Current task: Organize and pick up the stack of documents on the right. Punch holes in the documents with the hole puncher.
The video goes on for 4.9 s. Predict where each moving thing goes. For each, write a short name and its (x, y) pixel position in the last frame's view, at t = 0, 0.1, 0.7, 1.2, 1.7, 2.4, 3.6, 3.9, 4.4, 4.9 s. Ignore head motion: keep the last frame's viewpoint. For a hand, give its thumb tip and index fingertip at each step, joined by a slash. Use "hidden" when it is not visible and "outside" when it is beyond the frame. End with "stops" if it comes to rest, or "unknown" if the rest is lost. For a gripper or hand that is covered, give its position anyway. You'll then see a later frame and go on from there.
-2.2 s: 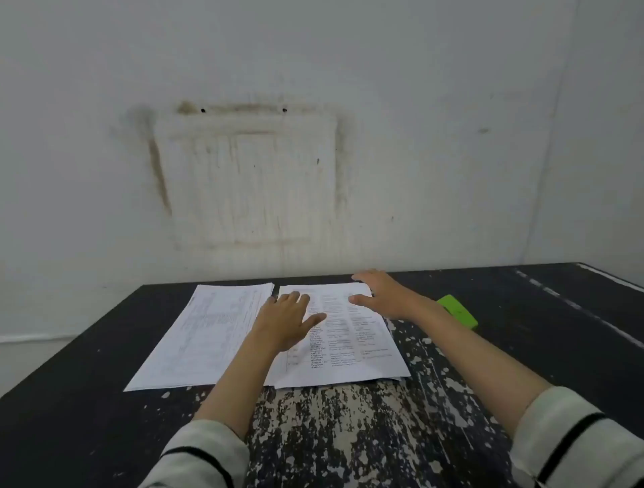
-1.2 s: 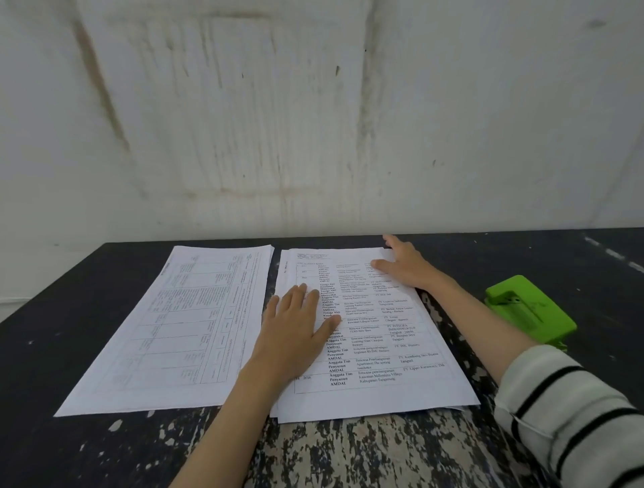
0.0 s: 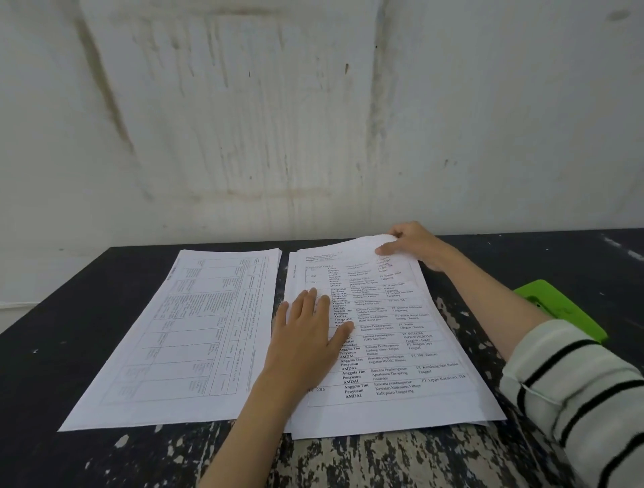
paper stack with printed text list: (374, 332) (373, 331) (392, 303) (508, 204) (474, 210) (425, 236) (510, 355) (547, 411) (507, 396) (504, 366)
left hand: (347, 318)/(327, 289) (348, 318)/(326, 289) (321, 271)/(278, 246) (348, 239)/(346, 221) (339, 240)/(338, 226) (377, 291)/(368, 270) (416, 351)/(405, 319) (421, 336)/(417, 316) (413, 342)/(407, 321) (424, 352)/(424, 328)
right hand: (375, 253)/(382, 247) (381, 246)/(385, 234) (443, 241)/(438, 240) (572, 166)/(580, 211) (527, 203)/(517, 229) (476, 283)/(458, 285) (542, 273)/(508, 284) (569, 288)/(531, 306) (531, 320)/(513, 336) (555, 305)/(560, 319)

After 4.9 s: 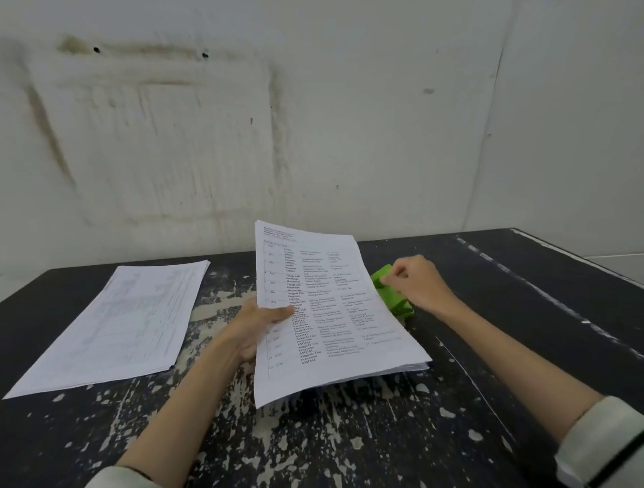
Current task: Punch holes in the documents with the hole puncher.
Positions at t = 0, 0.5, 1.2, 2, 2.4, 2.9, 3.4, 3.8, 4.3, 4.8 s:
paper stack with printed text list: (324, 307) (326, 305) (344, 310) (341, 326) (339, 329) stops
green hole puncher: (392, 292) (391, 291) (389, 290) (393, 307) stops
left hand: (296, 315)/(302, 302) (303, 311)/(303, 298) (316, 313)/(316, 302) (312, 319)/(313, 308) (288, 288)/(305, 292) (287, 293)/(303, 302) (291, 294)/(302, 303) (291, 294)/(300, 301) (299, 301)/(307, 302) (301, 305)/(308, 301)
right hand: (383, 277)/(387, 286) (389, 275)/(394, 281) (389, 279)/(385, 271) (382, 273)/(385, 290) (381, 272)/(390, 279) (385, 272)/(390, 284) (380, 272)/(389, 296) (383, 270)/(387, 290) (385, 279)/(391, 290) (384, 275)/(390, 281)

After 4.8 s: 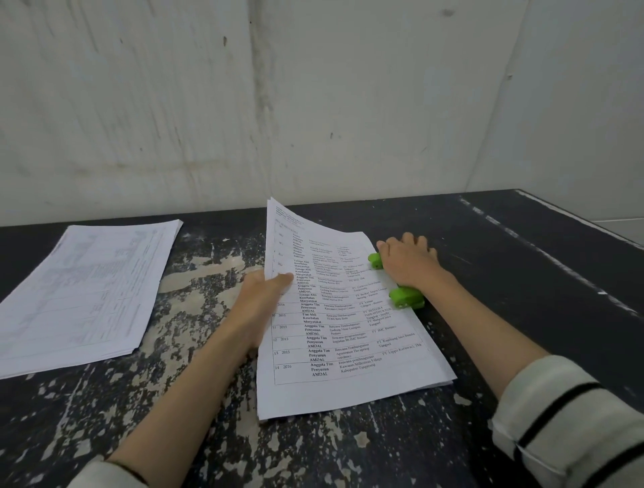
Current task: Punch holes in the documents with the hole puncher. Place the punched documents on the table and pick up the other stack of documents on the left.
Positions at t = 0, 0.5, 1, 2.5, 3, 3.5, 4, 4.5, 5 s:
paper stack with printed text list: (337, 307) (341, 302) (314, 289) (276, 309) (278, 383) (285, 389) (288, 396) (279, 374) (279, 374)
green hole puncher: (397, 283) (399, 283) (397, 282) (397, 270) stops
left hand: (290, 275)/(299, 270) (295, 279)/(300, 270) (268, 272)/(273, 266) (70, 270)/(90, 276) (105, 346)/(112, 326) (123, 361)/(142, 349) (133, 367)/(143, 350) (64, 291)/(74, 293) (71, 304)/(58, 282)
right hand: (385, 239)/(390, 246) (382, 242)/(387, 259) (376, 241)/(381, 244) (285, 257)/(282, 276) (247, 331)/(254, 351) (256, 341)/(259, 341) (259, 348)/(260, 337) (201, 262)/(213, 264) (153, 240)/(166, 227)

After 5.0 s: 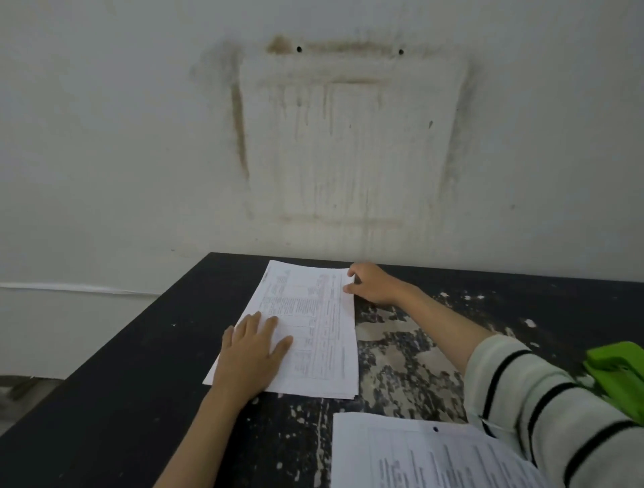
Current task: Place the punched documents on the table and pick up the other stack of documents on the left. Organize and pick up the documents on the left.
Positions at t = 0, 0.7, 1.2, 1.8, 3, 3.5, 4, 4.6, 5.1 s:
paper stack with printed grid tables: (297, 322) (296, 324) (298, 320) (300, 279) (536, 268) (546, 258) (520, 263) (525, 318) (566, 359)
left hand: (288, 332)/(274, 309) (289, 332)/(276, 311) (289, 331)/(276, 310) (245, 295)/(233, 280) (434, 275)/(431, 263) (436, 259)/(444, 251) (434, 287)/(436, 269) (454, 294)/(452, 286) (479, 325)/(477, 311)
right hand: (342, 286)/(347, 275) (336, 279)/(341, 279) (334, 266)/(338, 263) (342, 225)/(330, 231) (577, 256)/(552, 249) (580, 265)/(565, 283) (556, 296)/(533, 304) (550, 315)/(535, 321) (590, 296)/(561, 308)

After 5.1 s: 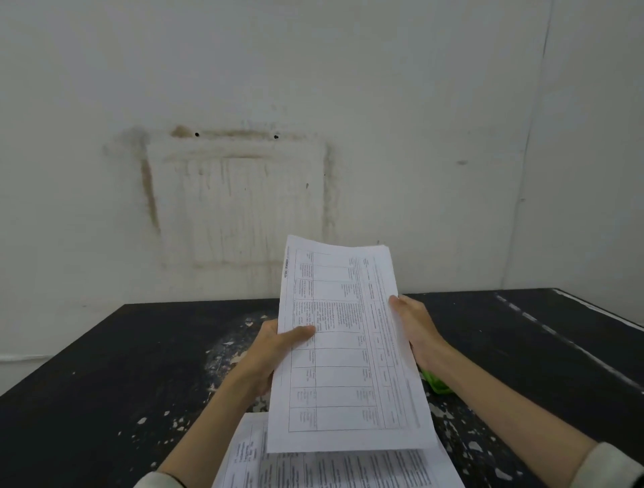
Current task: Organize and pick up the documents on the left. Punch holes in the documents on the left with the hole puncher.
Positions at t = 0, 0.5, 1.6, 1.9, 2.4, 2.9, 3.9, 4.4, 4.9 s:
paper stack with printed grid tables: (344, 340) (352, 341) (369, 360) (387, 371) stops
green hole puncher: (436, 380) (436, 380) (436, 360) (435, 360) (437, 360) (436, 365) (439, 367) stops
left hand: (313, 330)/(316, 320) (322, 343)/(325, 331) (345, 364)/(343, 348) (360, 372)/(355, 357) (364, 372)/(361, 361) (365, 375)/(363, 364) (365, 374)/(365, 363) stops
right hand: (388, 300)/(373, 311) (394, 297)/(377, 307) (432, 340)/(440, 352) (432, 341)/(437, 348) (429, 343)/(425, 329) (424, 327)/(429, 347) (422, 327)/(431, 349) (423, 322)/(425, 334) (432, 327)/(432, 342)

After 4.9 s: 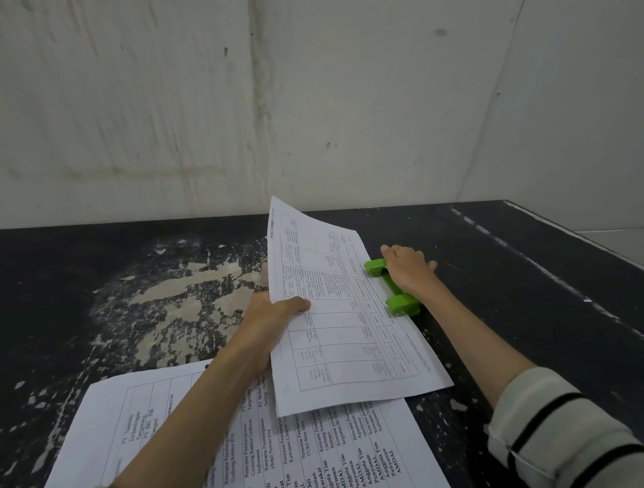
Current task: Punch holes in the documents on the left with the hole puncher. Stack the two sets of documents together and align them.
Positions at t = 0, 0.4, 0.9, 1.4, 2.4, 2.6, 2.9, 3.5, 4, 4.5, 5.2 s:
paper stack with printed text list: (262, 448) (262, 448) (262, 448) (262, 448) (262, 448) (262, 448) (262, 448) (262, 448) (262, 448) (262, 448) outside
paper stack with printed grid tables: (338, 302) (338, 304) (338, 305) (339, 303) (293, 292) (288, 293) (279, 281) (296, 320) (273, 445) (265, 443) (265, 442)
green hole puncher: (392, 288) (391, 288) (393, 289) (394, 289) (392, 290) (393, 289) (398, 303) stops
left hand: (308, 302)/(312, 291) (309, 300)/(312, 291) (307, 303)/(311, 291) (306, 304)/(308, 291) (256, 288)/(260, 273) (249, 288)/(253, 273) (241, 285)/(242, 261) (84, 265)/(120, 278) (98, 385)/(94, 359) (153, 409)/(163, 365) (149, 413)/(151, 363)
right hand: (388, 245)/(385, 261) (392, 251)/(392, 268) (391, 248)/(390, 264) (372, 245)/(382, 266) (366, 249)/(376, 265) (364, 245)/(383, 252) (350, 222)/(342, 248) (338, 271)/(333, 288) (280, 358)/(288, 382) (272, 358)/(273, 359) (274, 385)/(275, 345)

